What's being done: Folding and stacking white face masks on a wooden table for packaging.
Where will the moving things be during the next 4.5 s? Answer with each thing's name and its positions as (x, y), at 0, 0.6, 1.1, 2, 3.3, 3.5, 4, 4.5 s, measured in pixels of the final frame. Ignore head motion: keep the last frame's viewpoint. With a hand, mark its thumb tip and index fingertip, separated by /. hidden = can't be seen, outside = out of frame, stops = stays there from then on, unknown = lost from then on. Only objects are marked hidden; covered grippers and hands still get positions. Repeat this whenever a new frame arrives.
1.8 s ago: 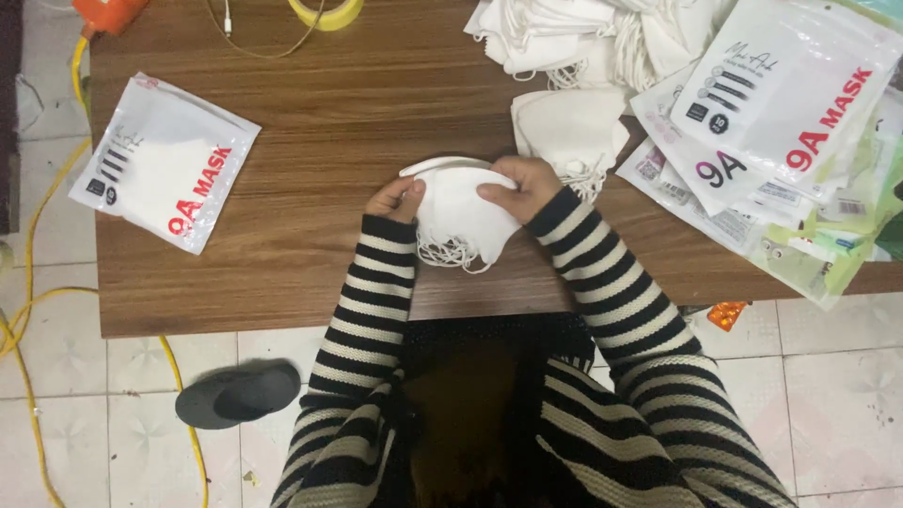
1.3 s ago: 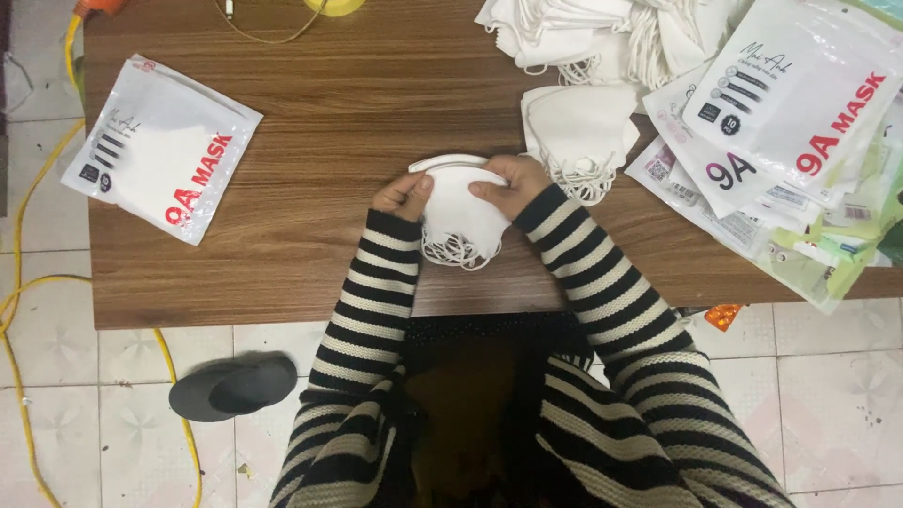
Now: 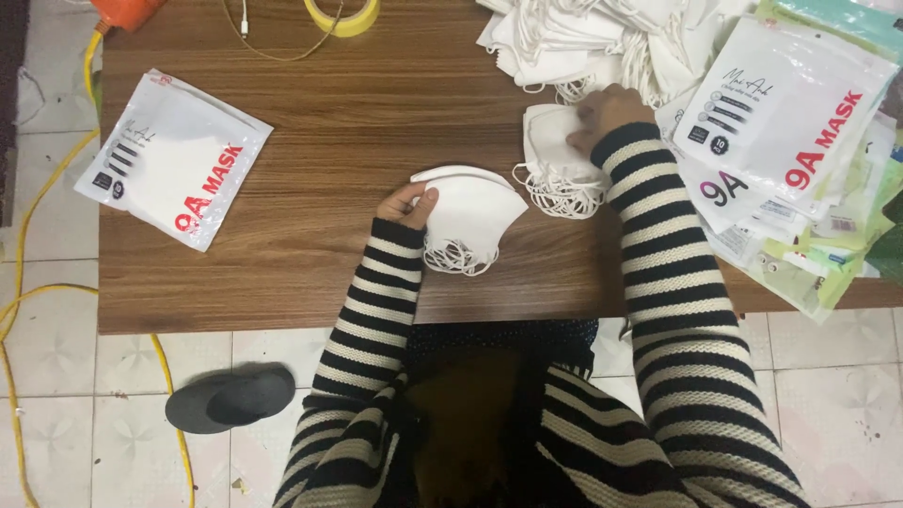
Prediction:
stack of white face masks: (467, 216) (466, 217) (461, 215) (458, 216) (469, 191) stops
white face mask: (563, 143) (543, 161) (467, 211) hidden hidden hidden hidden hidden
white face mask: hidden hidden (574, 140) (574, 140) (563, 140) (539, 154) hidden hidden
white face mask: hidden hidden hidden hidden hidden hidden (593, 135) (563, 142)
left hand: (436, 192)/(440, 188) (435, 187)/(437, 180) (434, 186)/(436, 179) (439, 191)/(438, 184) (443, 182)/(450, 165) (444, 175)/(446, 164) (442, 173)/(444, 170) (438, 169)/(442, 168)
right hand: (572, 133)/(589, 124) (542, 165)/(548, 134) (466, 194)/(478, 190) (459, 209)/(474, 195) (591, 116)/(594, 111) (553, 130)/(571, 115) (510, 143)/(515, 128) (568, 141)/(582, 107)

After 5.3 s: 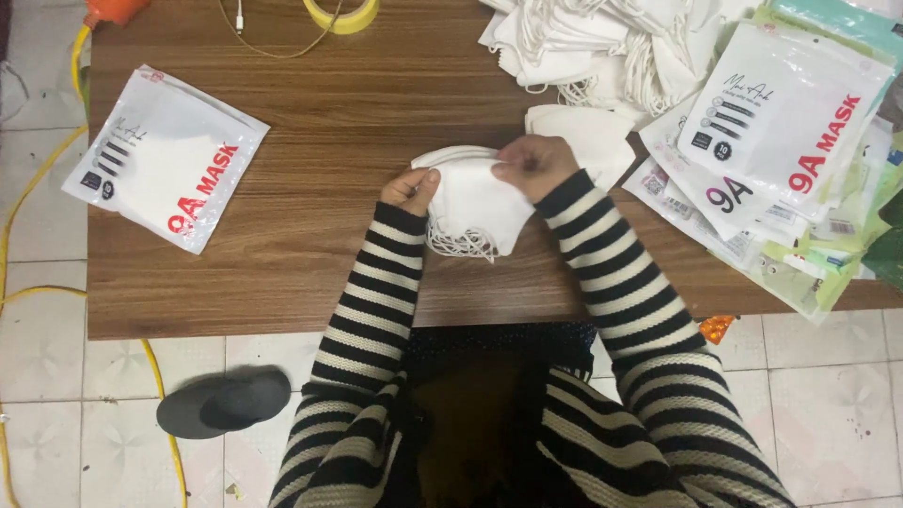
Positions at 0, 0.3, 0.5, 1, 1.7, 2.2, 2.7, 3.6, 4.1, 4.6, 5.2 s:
stack of white face masks: (470, 199) (468, 201) (469, 203) (475, 200) (473, 201) (466, 201) (468, 202) (484, 204) (486, 200) (486, 194) (483, 137)
white face mask: (584, 140) (584, 140) (584, 140) (563, 142) (563, 138) (475, 201) (472, 201) hidden hidden hidden hidden
white face mask: hidden hidden hidden hidden hidden (580, 140) (580, 140) (566, 143) (563, 160) (484, 191) hidden
left hand: (434, 172)/(442, 171) (439, 173)/(448, 173) (443, 176)/(449, 174) (446, 177)/(449, 174) (445, 176)/(447, 172) (439, 173)/(445, 167) (451, 181)/(453, 175) (431, 173)/(445, 174) (449, 187)/(461, 172) (451, 172)/(449, 171) (449, 108)/(450, 112)
right hand: (492, 169)/(499, 158) (484, 169)/(490, 161) (478, 171)/(485, 163) (566, 143)/(582, 112) (590, 112)/(588, 104) (487, 171)/(494, 163) (483, 169)/(491, 163) (575, 137)/(585, 108) (565, 140)/(579, 128) (497, 164)/(504, 151) (566, 142)/(584, 107)

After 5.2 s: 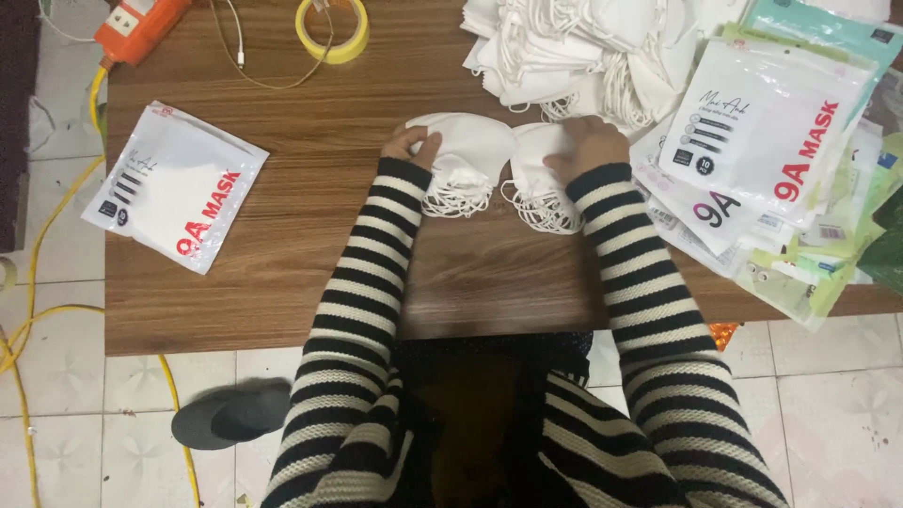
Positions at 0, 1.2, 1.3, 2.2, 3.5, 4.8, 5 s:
stack of white face masks: (461, 159) (437, 124) stops
stack of white face masks: hidden (459, 281) (459, 282) (486, 230) (443, 217) (454, 217) (445, 224)
white face mask: hidden (552, 166) (552, 166) (543, 158) (475, 222) hidden hidden
white face mask: hidden hidden hidden hidden (553, 168) (571, 243) (475, 220)
left hand: (434, 130)/(436, 134) (428, 255)/(435, 249) (430, 257)/(436, 250) (454, 203)/(465, 207) (426, 185)/(432, 178) stops
right hand: (548, 159)/(565, 124) (467, 250)/(473, 246) (466, 249)/(472, 247) (551, 157)/(562, 141) (490, 185)/(492, 175) (562, 209)/(550, 205) (490, 190)/(497, 181)

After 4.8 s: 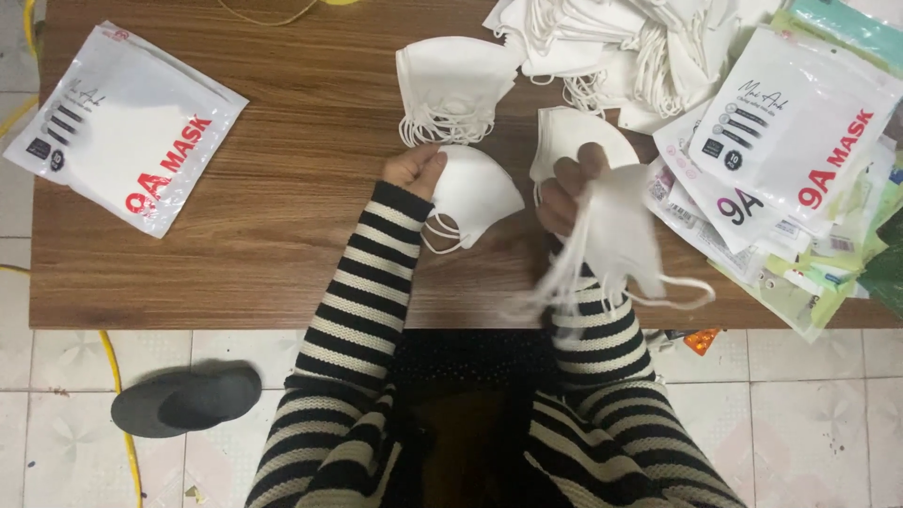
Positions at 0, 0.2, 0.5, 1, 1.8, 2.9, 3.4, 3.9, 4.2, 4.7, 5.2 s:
stack of white face masks: (470, 192) (460, 199) (470, 200) (469, 195) (477, 205) (482, 203) (482, 203) (476, 204) (479, 206) (478, 209) (477, 194)
white face mask: (619, 229) (495, 197) (483, 192) (473, 189) hidden hidden hidden hidden hidden hidden hidden
white face mask: hidden (593, 144) (593, 144) (593, 144) (495, 212) hidden hidden hidden hidden hidden hidden
white face mask: hidden hidden hidden hidden (607, 148) (578, 148) (576, 147) (567, 181) (498, 207) (485, 207) hidden
white face mask: hidden hidden hidden hidden hidden hidden hidden hidden (600, 149) (600, 149) (574, 145)
left hand: (445, 150)/(449, 146) (447, 153)/(453, 149) (447, 152)/(457, 151) (444, 153)/(459, 161) (449, 154)/(455, 154) (456, 163)/(460, 154) (456, 162)/(461, 154) (458, 162)/(458, 153) (462, 161)/(464, 149) (470, 170)/(469, 156) (457, 151)/(453, 147)
right hand: (621, 187)/(608, 182) (522, 162)/(530, 153) (513, 159)/(519, 154) (506, 154)/(510, 150) (513, 177)/(520, 166) (582, 147)/(610, 115) (586, 149)/(604, 128) (577, 132)/(583, 125) (508, 171)/(514, 166) (483, 175)/(494, 164) (585, 139)/(596, 124)

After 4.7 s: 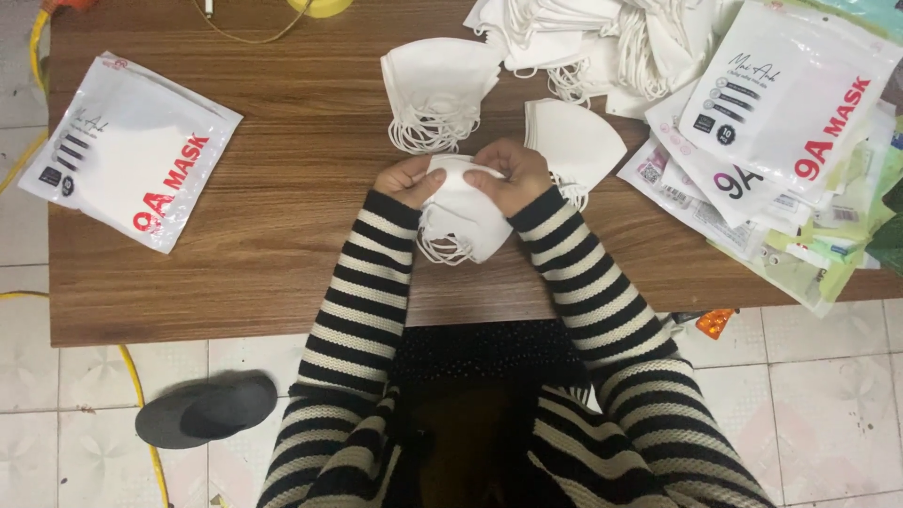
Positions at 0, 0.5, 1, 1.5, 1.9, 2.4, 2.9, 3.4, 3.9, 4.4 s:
white face mask: (576, 140) (553, 137) (556, 139) (469, 184) (463, 199) (499, 228) (470, 209) hidden hidden hidden
white face mask: hidden hidden hidden (574, 138) (574, 138) (574, 138) (574, 138) (574, 138) (558, 140) (554, 142)
left hand: (451, 170)/(451, 156) (437, 153)/(435, 148) (440, 158)/(436, 155) (431, 144)/(429, 152) (440, 165)/(440, 154) (445, 165)/(448, 155) (440, 166)/(452, 160) (456, 181)/(458, 162) (445, 171)/(446, 141) (453, 171)/(457, 174)
right hand: (465, 174)/(476, 162) (564, 130)/(573, 114) (551, 137)/(568, 108) (487, 202)/(499, 164) (488, 196)/(478, 183) (493, 182)/(494, 174) (469, 174)/(473, 164) (522, 140)/(524, 129) (564, 146)/(592, 105) (577, 136)/(585, 114)

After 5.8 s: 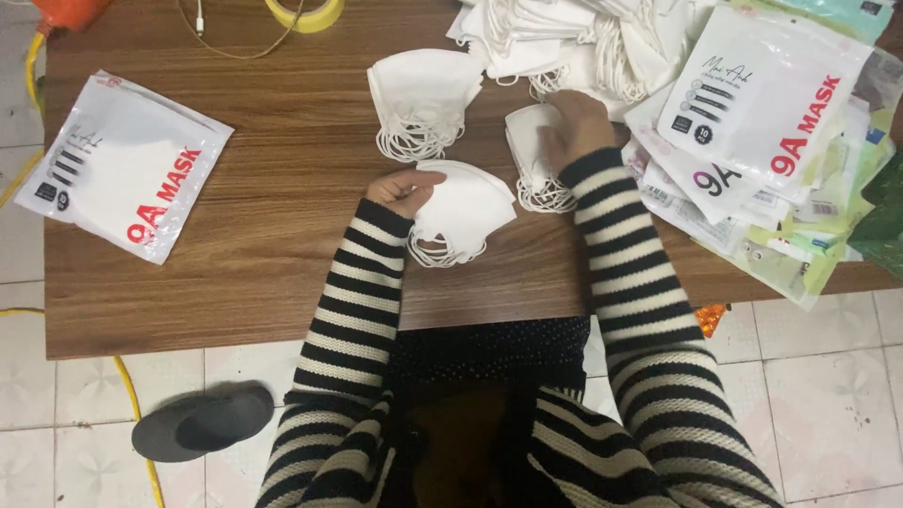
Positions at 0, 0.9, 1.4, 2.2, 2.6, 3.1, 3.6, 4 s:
white face mask: (539, 143) (538, 160) (464, 209) hidden hidden hidden hidden hidden
right hand: (547, 125)/(545, 93) (543, 138)/(555, 123) (459, 185)/(468, 175) (549, 143)/(550, 106) (549, 138)/(537, 101) (540, 143)/(529, 101) (533, 148)/(528, 107) (545, 122)/(547, 112)

